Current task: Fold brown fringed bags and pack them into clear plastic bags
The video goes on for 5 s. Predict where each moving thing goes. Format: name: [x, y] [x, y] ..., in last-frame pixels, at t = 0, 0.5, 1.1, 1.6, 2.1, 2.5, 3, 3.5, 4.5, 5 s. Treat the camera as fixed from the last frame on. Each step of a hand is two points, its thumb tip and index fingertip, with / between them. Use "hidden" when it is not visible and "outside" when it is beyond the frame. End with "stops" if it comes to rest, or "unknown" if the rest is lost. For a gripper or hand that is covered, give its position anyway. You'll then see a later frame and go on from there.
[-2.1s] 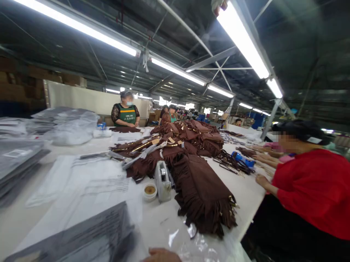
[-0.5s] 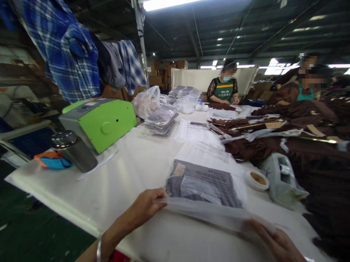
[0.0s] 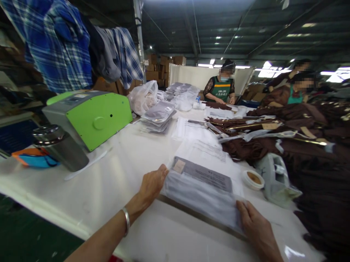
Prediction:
left hand: [166, 172]/[165, 174] [177, 188]/[179, 180] [192, 202]/[204, 196] unknown
right hand: [238, 202]/[237, 209] [233, 206]/[235, 212] [298, 202]/[295, 207] [296, 176]/[294, 184] unknown

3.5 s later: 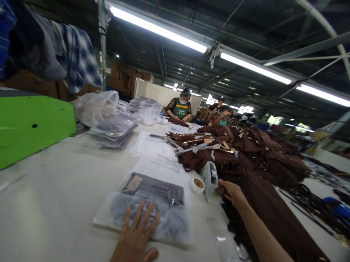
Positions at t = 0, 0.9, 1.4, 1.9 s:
right hand: [219, 178]/[219, 183] [222, 186]/[223, 193] [218, 187]/[218, 195] [182, 199]/[185, 201]

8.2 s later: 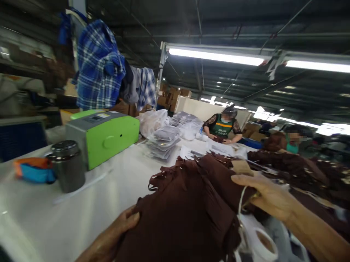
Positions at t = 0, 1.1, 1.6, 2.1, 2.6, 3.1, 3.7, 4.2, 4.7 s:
brown fringed bag: hidden hidden [179, 196] [173, 201] [175, 192] [205, 202] [216, 226] outside outside
brown fringed bag: [183, 211] [142, 189] hidden hidden hidden hidden hidden hidden hidden
right hand: [231, 176]/[230, 173] [193, 183]/[182, 175] unknown

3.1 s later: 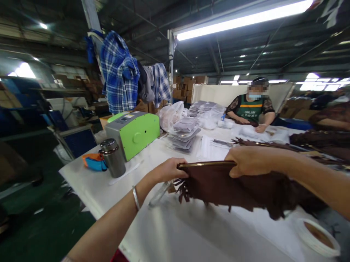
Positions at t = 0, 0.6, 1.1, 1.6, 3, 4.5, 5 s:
brown fringed bag: [232, 186] [247, 209] [251, 256] [260, 260] outside outside outside
left hand: [189, 176]/[191, 172] [192, 192]/[200, 196] [180, 241]/[195, 230] [176, 218]/[186, 215] outside outside [161, 251]/[161, 249]
right hand: [236, 173]/[234, 170] [305, 247]/[265, 210] [252, 261]/[248, 226] [211, 246]/[207, 222] [176, 237]/[173, 240] outside [195, 243]/outside

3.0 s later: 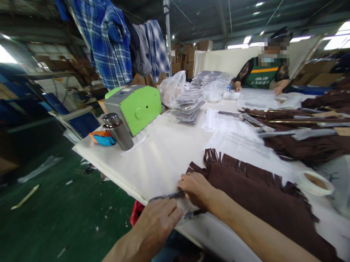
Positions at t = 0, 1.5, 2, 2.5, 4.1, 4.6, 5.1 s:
brown fringed bag: [254, 204] [268, 210] [268, 210] [267, 210] [254, 194] [254, 198] [261, 199]
left hand: [174, 216]/[178, 221] [218, 237]/[217, 224] [173, 200]/[173, 198] unknown
right hand: [186, 189]/[183, 192] [219, 227]/[212, 213] [203, 191]/[205, 205] [187, 195]/[187, 201] [224, 170]/[215, 163] [251, 186]/[245, 188] [238, 186]/[229, 188]

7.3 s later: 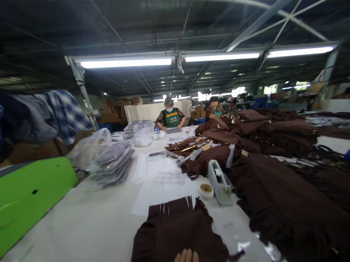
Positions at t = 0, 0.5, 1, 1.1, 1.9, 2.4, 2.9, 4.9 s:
brown fringed bag: hidden hidden [178, 259] [178, 257] [168, 261] outside [168, 251] [168, 231]

